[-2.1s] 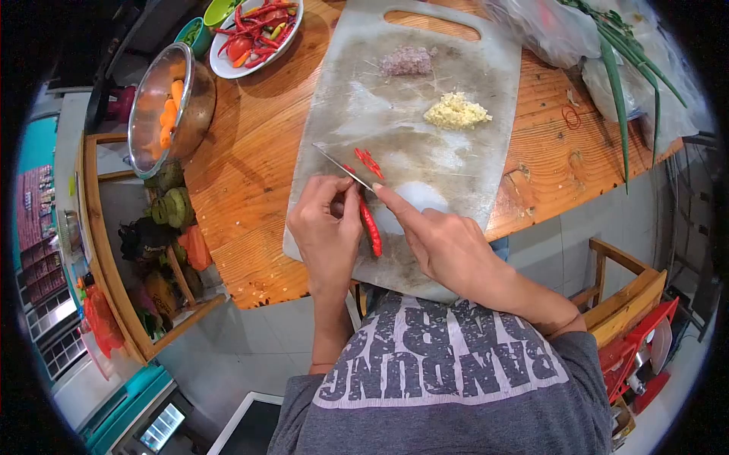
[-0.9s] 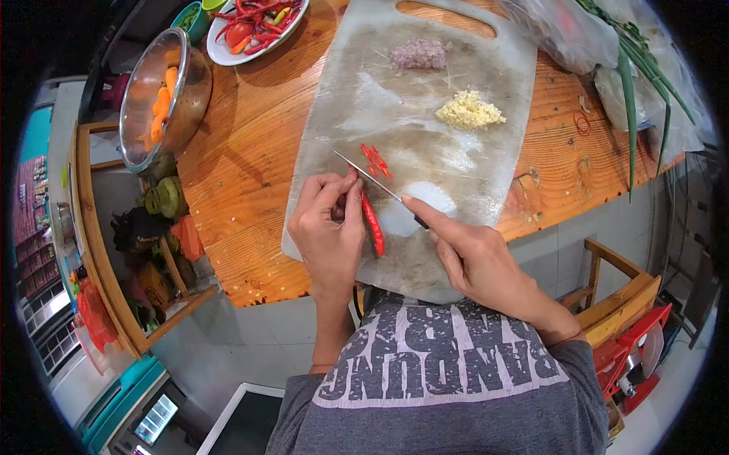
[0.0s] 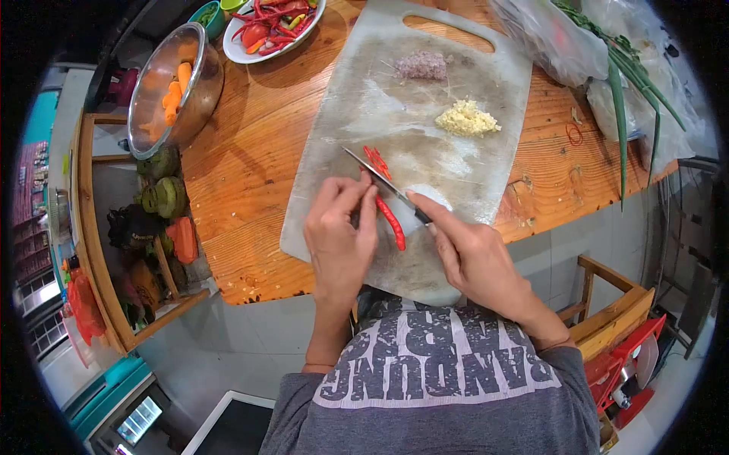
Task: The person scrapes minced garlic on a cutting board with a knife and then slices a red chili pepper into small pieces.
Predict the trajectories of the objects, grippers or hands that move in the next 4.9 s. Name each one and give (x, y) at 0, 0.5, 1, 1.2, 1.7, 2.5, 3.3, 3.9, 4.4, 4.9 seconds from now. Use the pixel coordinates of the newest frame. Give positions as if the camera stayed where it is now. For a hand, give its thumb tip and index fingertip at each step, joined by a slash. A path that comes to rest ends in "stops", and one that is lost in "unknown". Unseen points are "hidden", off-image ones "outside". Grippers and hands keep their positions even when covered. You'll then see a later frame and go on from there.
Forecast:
small kitchen knife: (396, 192) (392, 194) (397, 188) (393, 190) (377, 181) (388, 188) (407, 209) (412, 206) (402, 200) (387, 193)
left hand: (371, 191)/(367, 176) (379, 206)/(377, 179) (375, 198)/(370, 174) (375, 198)/(373, 173) (376, 198)/(374, 180) (373, 193)/(371, 175) (360, 185)/(357, 174) (377, 205)/(363, 175) stops
right hand: (435, 239)/(415, 194) (431, 244)/(407, 199) (434, 242)/(414, 193) (431, 244)/(410, 196) (420, 242)/(391, 188) (426, 248)/(406, 195) (445, 271)/(425, 215) (447, 262)/(431, 210) (438, 259)/(422, 209) (427, 258)/(402, 202)

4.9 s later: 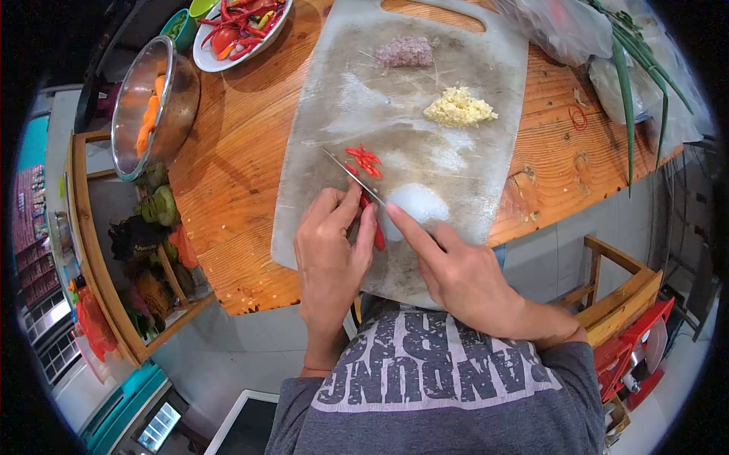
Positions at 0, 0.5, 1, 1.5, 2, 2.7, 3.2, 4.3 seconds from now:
small kitchen knife: (375, 196) (397, 204) (380, 199) (379, 196) (387, 200) (362, 183) (391, 202) (384, 205)
long red chili pepper: (374, 218) (367, 208) (371, 216) (369, 214) (367, 212) (369, 216) (361, 207) (357, 205)
left hand: (368, 211)/(360, 182) (364, 202)/(357, 173) (364, 204)/(362, 180) (360, 199)/(356, 176) (360, 198)/(355, 179) (360, 199)/(357, 181) (354, 190)/(349, 174) (346, 188)/(341, 177)
right hand: (423, 261)/(391, 205) (436, 260)/(417, 208) (426, 265)/(396, 211) (427, 256)/(396, 205) (439, 260)/(406, 212) (413, 242)/(379, 191) (432, 259)/(410, 206) (430, 265)/(401, 215)

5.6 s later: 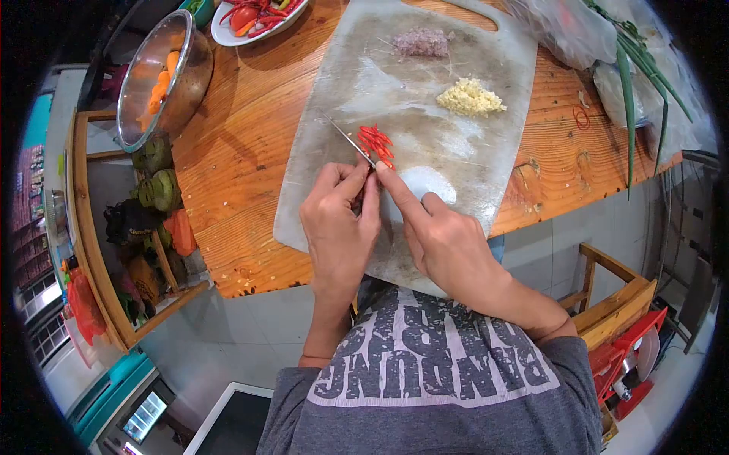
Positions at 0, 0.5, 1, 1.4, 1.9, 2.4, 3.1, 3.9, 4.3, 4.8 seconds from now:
small kitchen knife: (370, 162) (406, 190) (390, 183) (375, 168) (399, 175) (389, 177) (399, 188) (399, 184) (367, 161) (397, 181)
long red chili pepper: (370, 188) (367, 178) (369, 181) (370, 183) (366, 174) (368, 177) (364, 175) stops
left hand: (372, 178)/(370, 157) (367, 174)/(363, 160) (371, 177)/(369, 163) (370, 174)/(367, 164) (366, 174)/(363, 161) (365, 177)/(363, 161) (359, 168)/(357, 158) (373, 182)/(366, 160) (372, 181)/(369, 160) (368, 177)/(363, 161)
right hand: (410, 228)/(385, 167) (444, 251)/(427, 193) (427, 253)/(407, 191) (415, 236)/(391, 175) (436, 237)/(417, 180) (428, 242)/(406, 182) (437, 248)/(418, 190) (437, 247)/(417, 189) (409, 230)/(386, 167) (433, 239)/(415, 183)

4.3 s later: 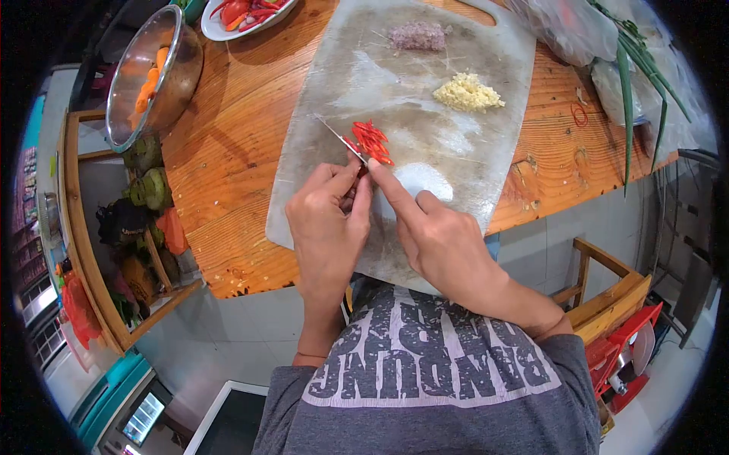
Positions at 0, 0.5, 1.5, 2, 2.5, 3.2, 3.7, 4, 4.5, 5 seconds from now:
small kitchen knife: (361, 157) (392, 178) (392, 182) (381, 175) (379, 175) (383, 173) (396, 177) (380, 179) stops
right hand: (404, 227)/(380, 164) (428, 237)/(411, 180) (431, 242)/(413, 185) (420, 244)/(401, 183) (417, 244)/(398, 183) (420, 226)/(406, 187) (429, 228)/(415, 188) (417, 231)/(401, 192) (420, 234)/(397, 186) (424, 242)/(397, 190)

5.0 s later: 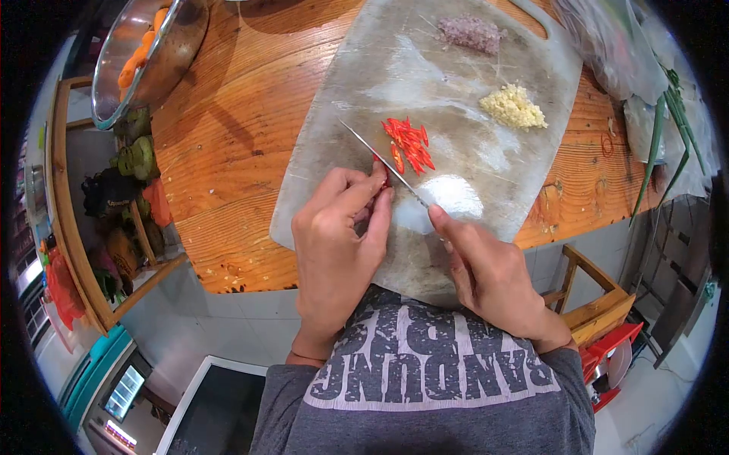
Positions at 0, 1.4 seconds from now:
small kitchen knife: (410, 188) (429, 200)
right hand: (445, 257)/(429, 204) (458, 256)/(449, 211)

